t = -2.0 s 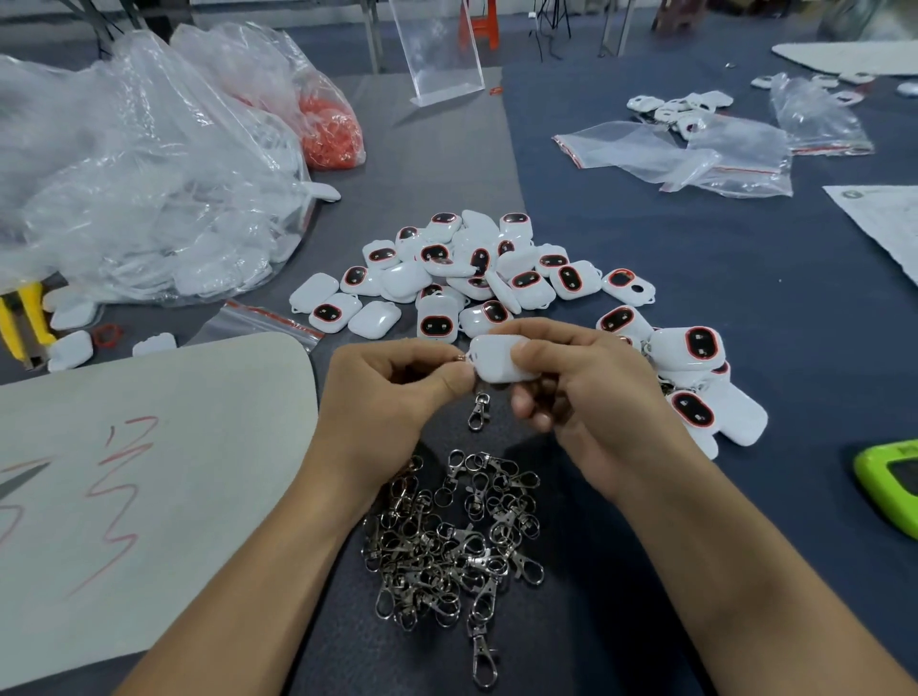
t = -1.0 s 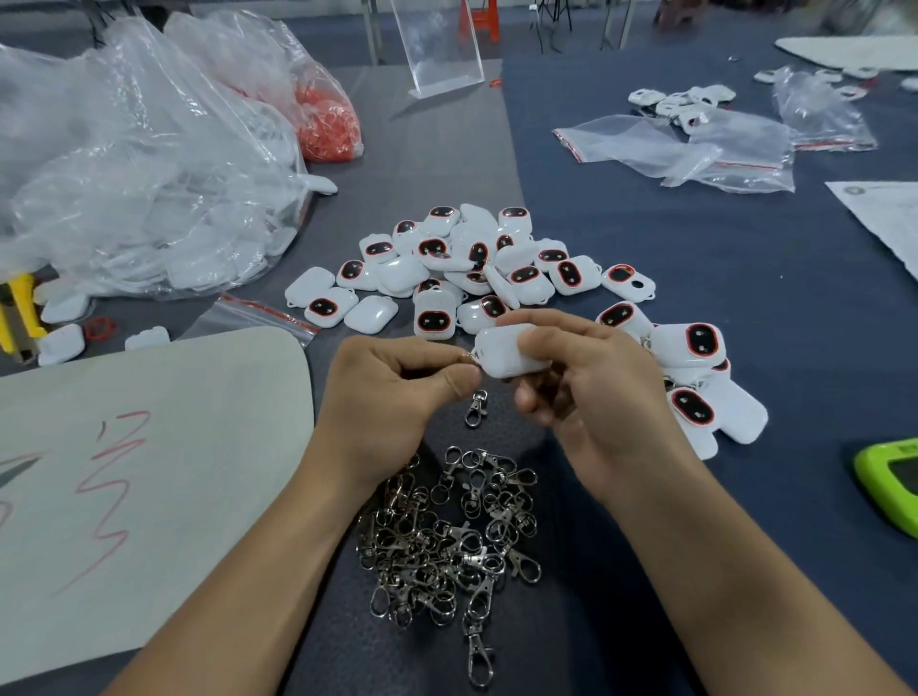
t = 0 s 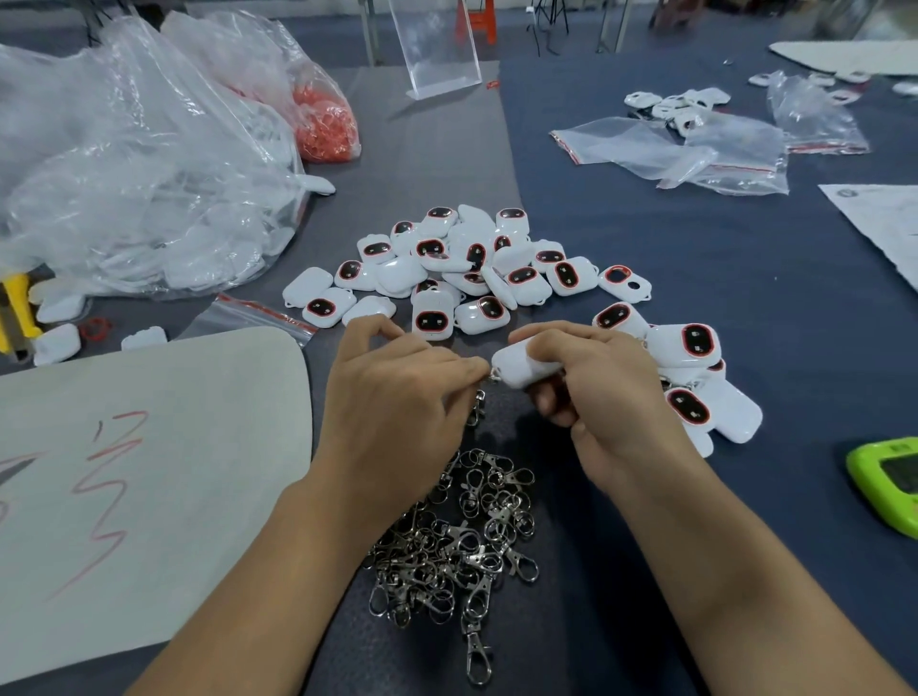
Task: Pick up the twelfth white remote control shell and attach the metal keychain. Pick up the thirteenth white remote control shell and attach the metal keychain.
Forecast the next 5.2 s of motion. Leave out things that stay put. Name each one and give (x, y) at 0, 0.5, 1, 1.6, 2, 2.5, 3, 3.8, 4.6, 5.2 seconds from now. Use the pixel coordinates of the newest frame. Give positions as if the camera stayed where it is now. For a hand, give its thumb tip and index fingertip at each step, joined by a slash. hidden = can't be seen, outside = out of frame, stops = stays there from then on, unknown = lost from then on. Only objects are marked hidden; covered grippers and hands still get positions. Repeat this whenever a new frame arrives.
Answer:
white remote shell with red-black face: (525, 362) (515, 359) (508, 354) (517, 350) (511, 353) (512, 360) (496, 377) (597, 344) (634, 346) (634, 346)
metal swivel keychain clasp: (483, 376) (450, 367) (444, 374) (449, 366) (451, 379) (491, 380) (478, 372) hidden hidden hidden
white remote shell with red-black face: (482, 314) (482, 314) (482, 314) (482, 314) (482, 314) (482, 314) (482, 314) (482, 314) (518, 319) (503, 355)
metal swivel keychain clasp: (476, 409) (476, 409) (476, 409) (476, 409) (476, 409) (476, 409) (476, 409) (476, 409) (414, 378) (425, 362)
left hand: (474, 372)/(486, 364) (482, 367)/(478, 370) (481, 378)/(479, 366) (481, 372)/(483, 357) (475, 379)/(482, 370) (472, 368)/(479, 362) (471, 366)/(473, 361) (448, 361)/(450, 348) (446, 372)/(460, 351) (478, 439)/(480, 437)
right hand: (530, 357)/(508, 347) (521, 353)/(505, 344) (517, 342)/(496, 334) (520, 347)/(500, 336) (515, 343)/(497, 335) (516, 347)/(504, 339) (488, 373)/(473, 366) (642, 310)/(615, 292) (524, 350)/(522, 314) (505, 366)/(492, 318)

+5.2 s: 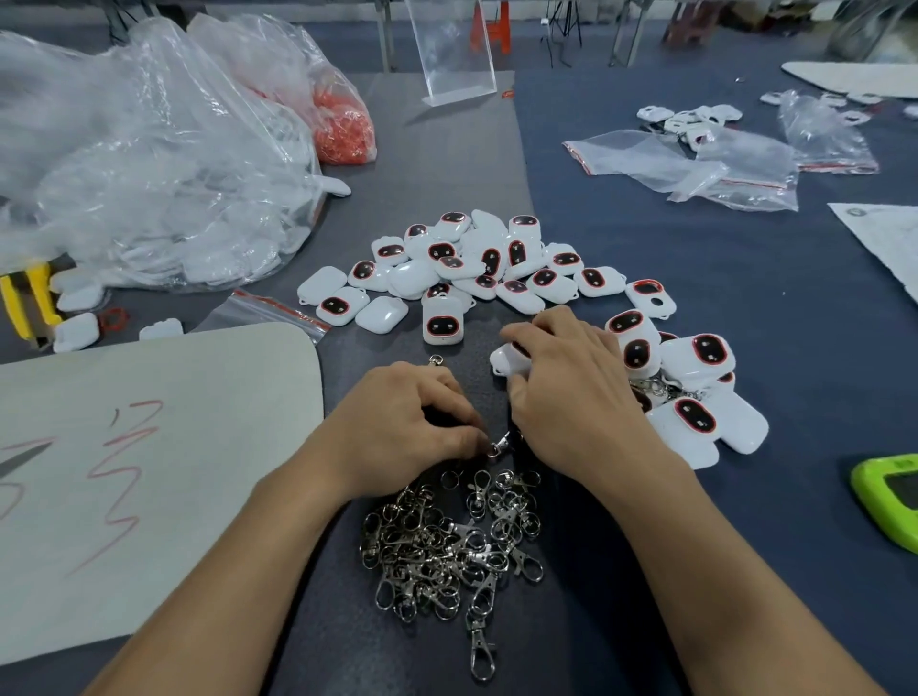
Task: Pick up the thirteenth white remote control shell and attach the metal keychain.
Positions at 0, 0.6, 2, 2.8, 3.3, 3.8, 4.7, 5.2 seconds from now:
white remote shell with red-black face: (514, 359) (554, 366) (536, 380) (549, 371) (539, 378) (538, 375) (538, 381) (520, 423)
metal swivel keychain clasp: (496, 448) (471, 391) (474, 380) (487, 374) (477, 381) (476, 380) (475, 387) (463, 391)
left hand: (485, 441)/(488, 439) (463, 372)/(456, 370) (470, 380)/(467, 349) (482, 374)/(483, 347) (476, 372)/(477, 368) (475, 390)/(479, 372) (470, 391)/(477, 383) (430, 355)/(420, 343)
right hand: (514, 371)/(502, 323) (529, 364)/(537, 340) (490, 384)/(490, 384) (490, 364)/(483, 361) (482, 366)/(482, 371) (481, 368)/(471, 366) (479, 367)/(467, 359) (474, 386)/(480, 335)

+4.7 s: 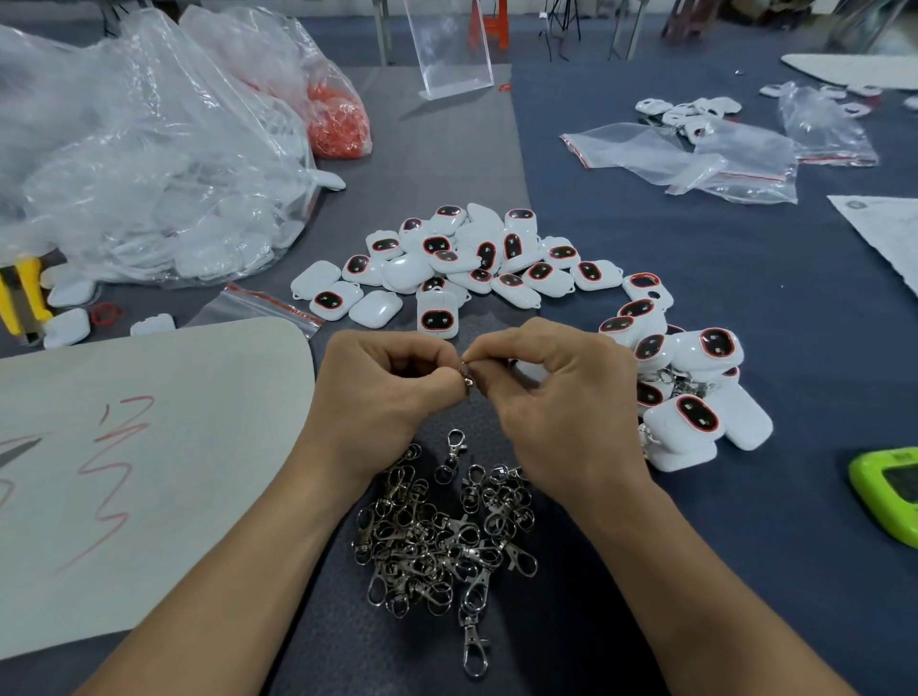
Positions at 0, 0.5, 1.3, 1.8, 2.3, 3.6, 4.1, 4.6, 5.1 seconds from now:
white remote shell with red-black face: (531, 373) (512, 416) (505, 367) (502, 369) (502, 385) (513, 378) (522, 369) (502, 370) (514, 355)
metal swivel keychain clasp: (468, 380) (457, 385) (442, 390) (453, 397) (449, 393) (463, 380) (480, 373) (458, 397) (472, 387)
left hand: (463, 385)/(470, 377) (423, 348)/(413, 336) (465, 398)/(458, 391) (474, 412)/(480, 398) (476, 410)/(482, 390) (468, 392)/(478, 366) (483, 365)/(486, 345) (466, 387)/(470, 384) (486, 368)/(488, 386)
right hand: (472, 360)/(460, 352) (467, 379)/(474, 329) (502, 376)/(506, 353) (481, 368)/(498, 352) (490, 374)/(493, 369) (509, 369)/(504, 362) (517, 361)/(501, 353) (496, 355)/(492, 352) (509, 339)/(504, 330)

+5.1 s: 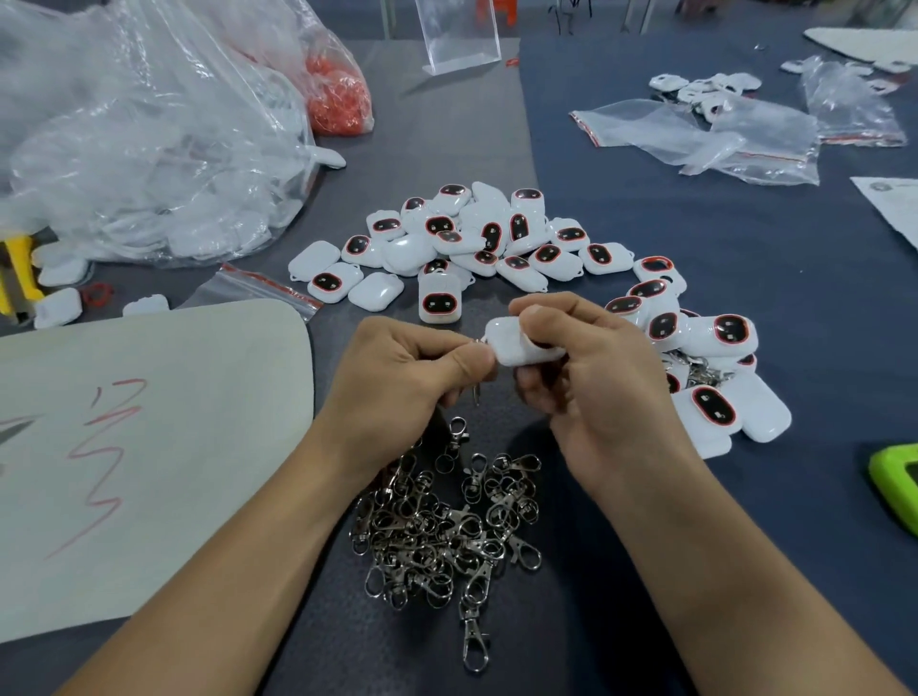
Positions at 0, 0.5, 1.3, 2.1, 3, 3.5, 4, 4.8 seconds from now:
white remote shell with red-black face: (522, 340) (525, 341) (516, 341) (521, 329) (528, 337) (540, 331) (544, 340) (668, 338)
metal swivel keychain clasp: (478, 373) (479, 350) (478, 326) (469, 344) (492, 350) (489, 343) (475, 350) hidden
left hand: (492, 353)/(495, 372) (497, 355)/(504, 362) (490, 333)/(497, 340) (486, 350)/(482, 354) (502, 352)/(494, 381) (505, 352)/(500, 343) (497, 349)/(488, 340) (469, 352)/(466, 299)
right hand: (517, 323)/(513, 313) (524, 323)/(517, 315) (515, 327)/(503, 316) (526, 307)/(514, 303) (539, 314)/(522, 306) (542, 311)/(536, 298) (549, 320)/(538, 321) (510, 362)/(473, 328)

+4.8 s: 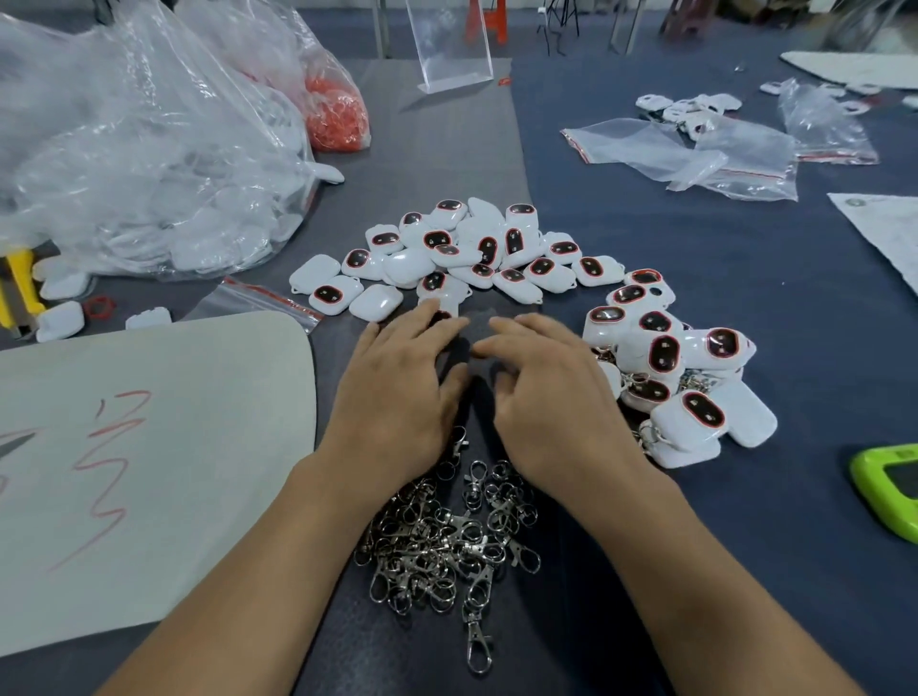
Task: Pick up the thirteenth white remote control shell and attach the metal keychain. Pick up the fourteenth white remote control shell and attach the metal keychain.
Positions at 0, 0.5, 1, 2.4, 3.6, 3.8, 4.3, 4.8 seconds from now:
white remote shell with red-black face: (438, 307) (476, 335) (529, 339) (508, 365) (530, 361) (534, 359) stops
metal swivel keychain clasp: hidden (429, 370) (452, 416) (464, 375) (428, 369) stops
left hand: (465, 363)/(462, 311) (474, 334)/(481, 309) (452, 424)/(492, 412) (466, 369)/(473, 351) (469, 373)/(480, 369) (470, 376)/(477, 369) (469, 357)/(475, 345) (474, 365)/(481, 352)
right hand: (506, 372)/(469, 339) (464, 363)/(460, 311) (515, 332)/(508, 331) (476, 386)/(473, 346) (479, 365)/(472, 357) (478, 362)/(473, 359) (476, 361)/(474, 356) (481, 356)/(477, 352)

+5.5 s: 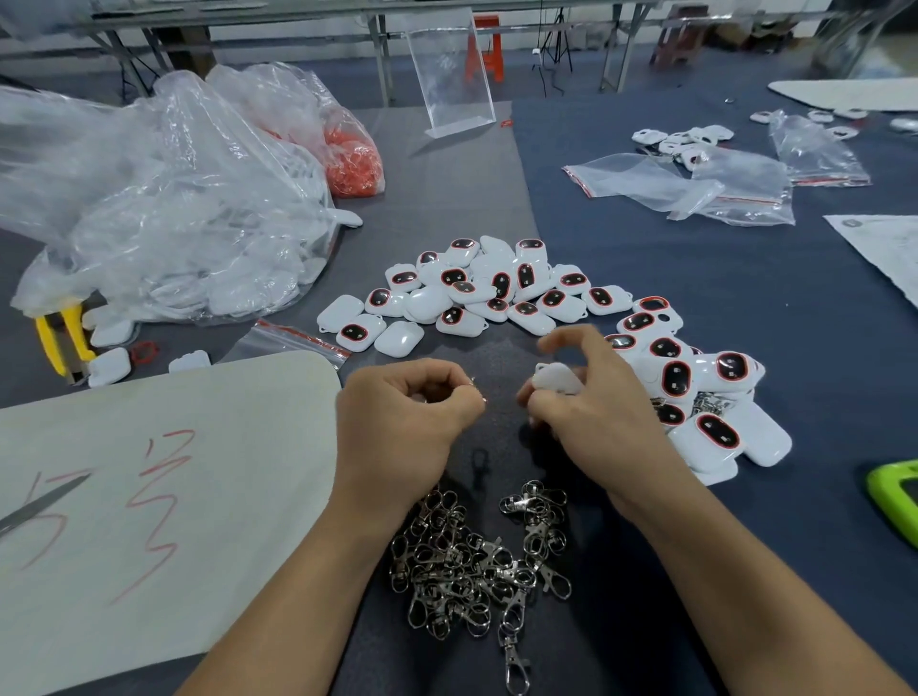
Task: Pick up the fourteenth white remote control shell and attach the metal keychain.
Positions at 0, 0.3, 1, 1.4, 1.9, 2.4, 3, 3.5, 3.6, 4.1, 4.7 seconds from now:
white remote shell with red-black face: (556, 380) (537, 379) (522, 405) (543, 380) (549, 426) (543, 427) (551, 431) (537, 425) (536, 411) (528, 402) (528, 403)
metal swivel keychain clasp: (435, 393) (446, 402) (468, 421) (471, 418) (466, 400) (475, 399) (476, 407) (450, 399) (471, 414) (475, 426) (475, 425)
left hand: (473, 397)/(479, 396) (474, 437)/(471, 434) (495, 424)/(493, 421) (492, 422)/(501, 410) (497, 395)/(502, 394) (499, 404)/(506, 386) (498, 425)/(505, 418) (463, 402)/(464, 405) (480, 425)/(475, 424) (505, 431)/(509, 417) (504, 433)/(508, 420)
right hand: (528, 399)/(526, 352) (522, 391)/(513, 370) (509, 409)/(512, 390) (536, 382)/(533, 366) (527, 390)/(536, 404) (508, 389)/(504, 391) (508, 404)/(502, 409) (508, 378)/(519, 411) (514, 378)/(517, 400) (520, 403)/(525, 383) (521, 400)/(518, 387)

